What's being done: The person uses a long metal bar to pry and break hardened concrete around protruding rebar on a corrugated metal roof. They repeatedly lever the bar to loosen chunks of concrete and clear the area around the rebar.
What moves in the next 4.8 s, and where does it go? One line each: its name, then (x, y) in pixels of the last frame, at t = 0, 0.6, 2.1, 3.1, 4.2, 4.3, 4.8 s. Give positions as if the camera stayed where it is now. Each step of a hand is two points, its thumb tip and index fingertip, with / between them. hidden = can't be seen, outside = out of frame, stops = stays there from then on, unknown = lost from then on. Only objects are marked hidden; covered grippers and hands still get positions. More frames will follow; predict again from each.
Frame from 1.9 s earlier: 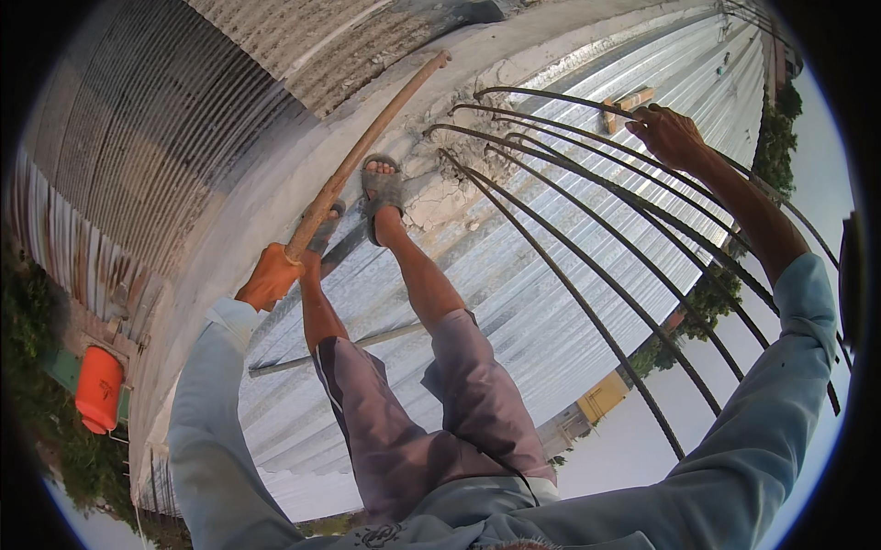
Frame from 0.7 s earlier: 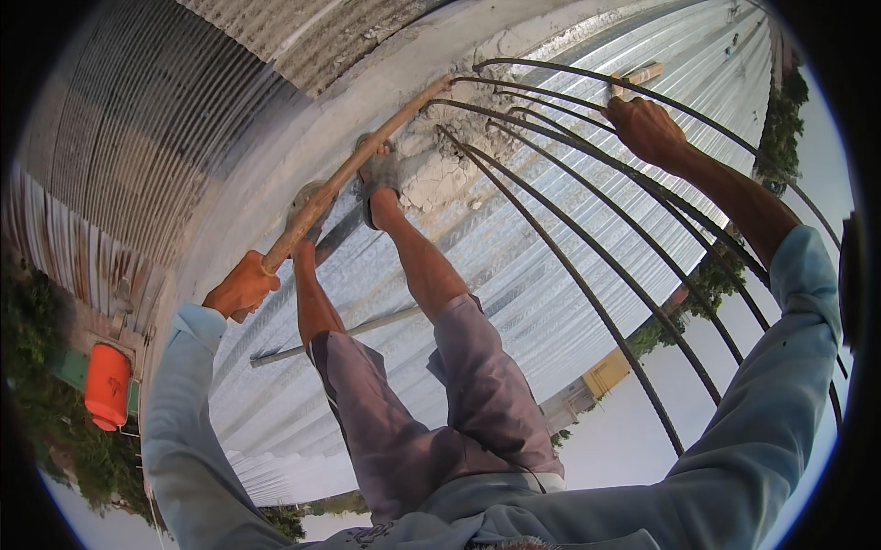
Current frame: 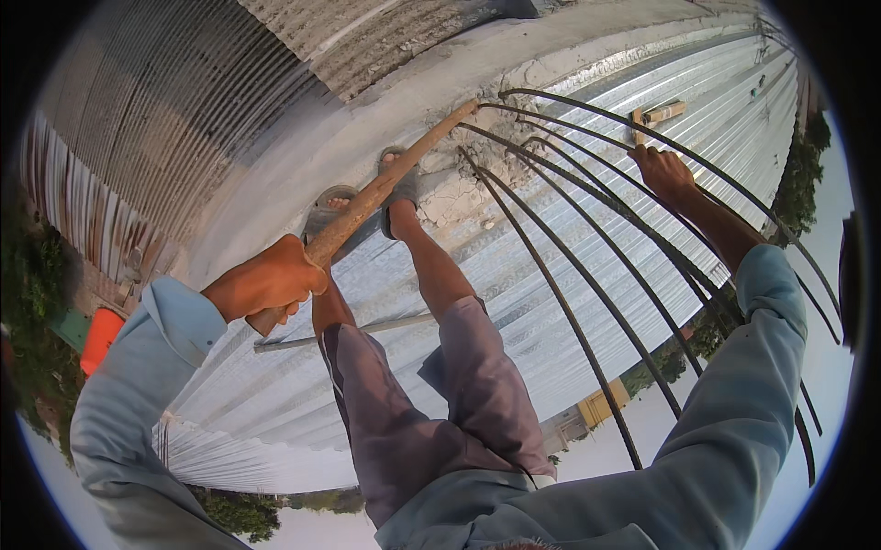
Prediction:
long rusty metal pry bar: (377, 190) (361, 191) (307, 308) (417, 325) (430, 241) (426, 243) (419, 245)
left hand: (315, 294)/(297, 299) (311, 277)/(301, 277) (303, 400)/(298, 403) (373, 409)/(363, 399) (379, 318)/(368, 319) (379, 318)/(368, 320) (360, 326)/(349, 331)
right hand: (640, 153)/(637, 148) (610, 142)/(611, 142) (410, 129)/(415, 130) (387, 331)/(387, 337) (402, 261)/(403, 258) (400, 259)/(401, 259) (384, 272)/(388, 269)

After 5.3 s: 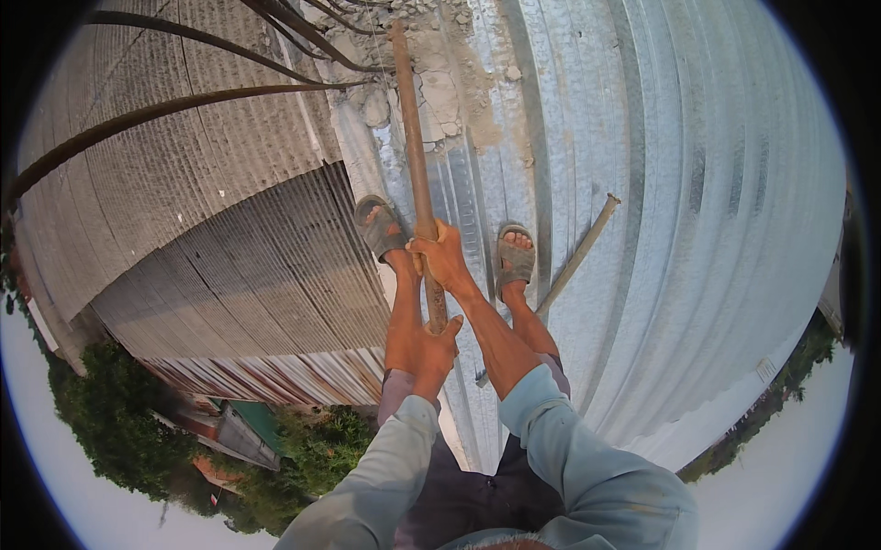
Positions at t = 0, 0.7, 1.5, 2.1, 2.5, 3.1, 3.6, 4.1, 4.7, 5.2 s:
long rusty metal pry bar: (418, 180) (407, 160) (379, 141) (372, 140) (369, 146) (392, 140) (417, 148) (450, 141) (460, 130) (452, 131)
left hand: (461, 318)/(452, 334) (447, 293)/(441, 306) (405, 269)/(401, 283) (397, 289)/(390, 301) (390, 289)/(391, 295) (414, 279)/(413, 276) (473, 277)/(465, 275) (537, 277)/(531, 285) (558, 257)/(553, 260) (529, 243)/(522, 234)
right hand: (412, 243)/(415, 235) (396, 211)/(402, 205) (365, 197)/(372, 193) (354, 196)/(363, 194) (356, 208)/(378, 202) (389, 202)/(408, 196) (423, 222)/(442, 216) (472, 220)/(492, 197) (485, 196)/(503, 182) (463, 189)/(479, 183)

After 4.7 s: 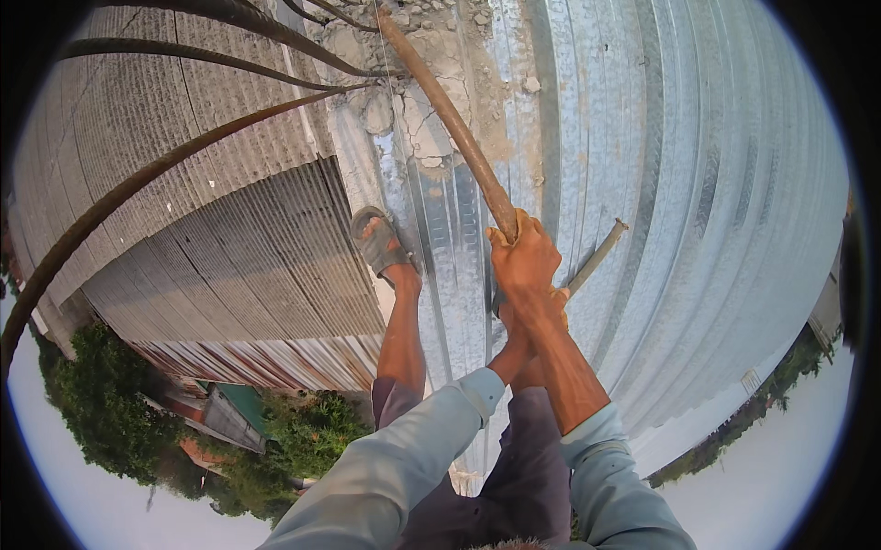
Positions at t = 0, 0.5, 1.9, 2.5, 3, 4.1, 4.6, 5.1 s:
long rusty metal pry bar: (471, 151) (461, 151) (484, 180) (436, 174) (399, 173) (365, 165) (340, 152) (360, 174)
left hand: (564, 295)/(557, 297) (534, 278)/(528, 265) unknown
right hand: (495, 231)/(515, 216) (471, 219)/(488, 213) (507, 256)/(517, 245) (430, 252)/(435, 248) (393, 244)/(396, 244) (335, 253)/(347, 250) (300, 250)/(311, 248) (328, 246)/(338, 242)

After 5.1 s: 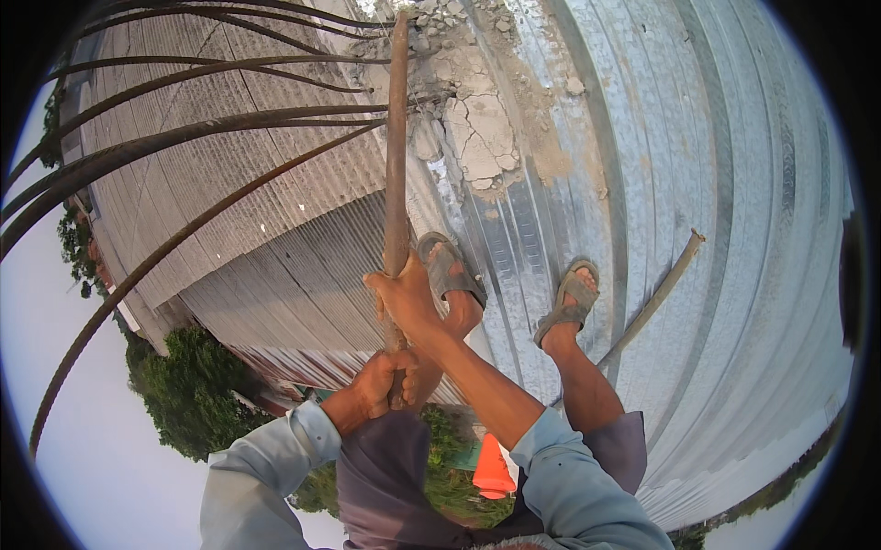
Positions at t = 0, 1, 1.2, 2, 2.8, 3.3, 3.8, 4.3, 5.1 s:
long rusty metal pry bar: (396, 206) (400, 203) (392, 214) (394, 243) (373, 256) (362, 246) (335, 270) (293, 268) (359, 253)
left hand: (414, 361)/(414, 369) (407, 343)/(428, 344) (394, 328)/(421, 338) (386, 330)/(411, 320) (386, 329)/(414, 310) (383, 335)/(408, 315) (356, 327)/(385, 316) (322, 324)/(350, 329) (363, 325)/(391, 307)
right hand: (368, 276)/(382, 271) (377, 294)/(391, 288) (375, 291)/(386, 288) (390, 267)/(419, 283) unknown

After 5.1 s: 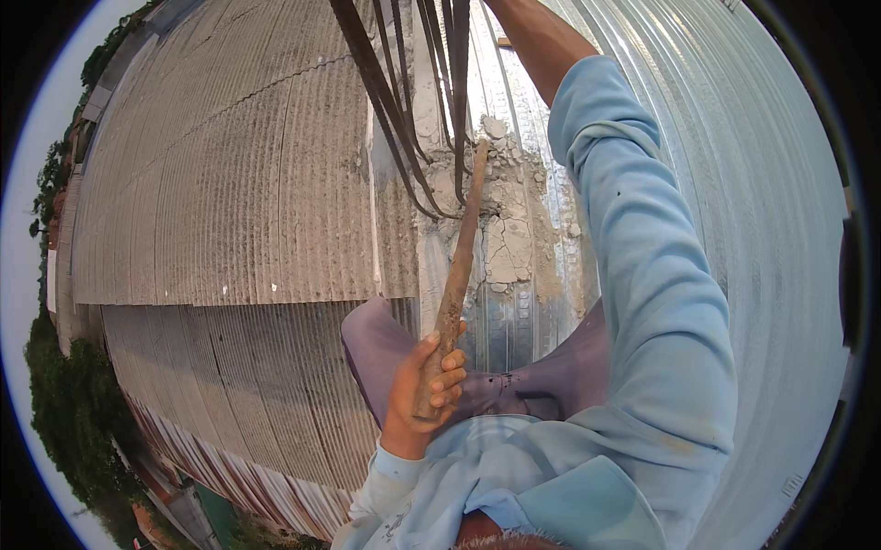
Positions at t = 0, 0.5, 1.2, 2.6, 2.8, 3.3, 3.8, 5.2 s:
long rusty metal pry bar: (460, 269) (490, 299) (490, 330) (485, 330) (509, 338) (524, 334) (532, 346) (549, 310)
left hand: (432, 337)/(463, 326) (491, 388)/(495, 361) (488, 419)/(507, 393) (467, 433)/(485, 397) (509, 442)/(521, 410) (557, 428)/(555, 421) (567, 424)/(566, 429) (612, 420)/(615, 423)
right hand: outside (484, 199)/(482, 207) (475, 238)/(478, 243) (487, 235)/(489, 238) (494, 240)/(497, 246) (495, 254)/(508, 254) (499, 278)/(505, 268) (525, 283)/(527, 257)

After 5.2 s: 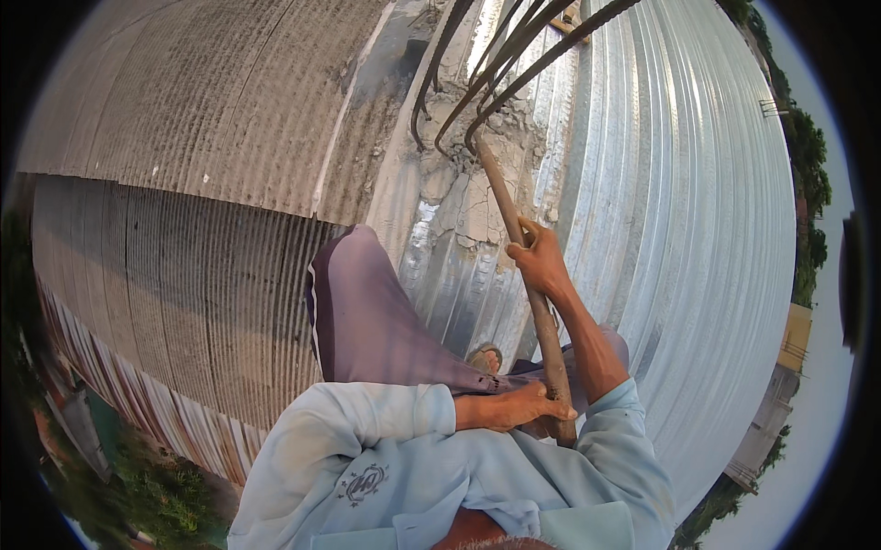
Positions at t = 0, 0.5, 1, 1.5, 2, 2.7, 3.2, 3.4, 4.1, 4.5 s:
long rusty metal pry bar: (533, 282) (506, 293) (470, 280) (441, 254) (437, 251) (433, 239) (431, 224) (439, 228) (489, 264) (527, 315)
left hand: (576, 413)/(569, 417) (569, 435)/(566, 441) (478, 359)/(491, 376) (428, 319)/(444, 340) (419, 308)/(435, 334) (428, 303)/(433, 320) (453, 314)/(452, 326) (461, 320)/(450, 323) (476, 292)/(466, 290) outside
right hand: (512, 246)/(518, 220) (496, 288)/(501, 258) (459, 217)/(466, 204) (442, 181)/(449, 174) (440, 172)/(447, 165) (440, 157)/(450, 151) (416, 173)/(426, 173) (423, 166)/(424, 179) (465, 226)/(470, 233) (509, 314)/(517, 316)

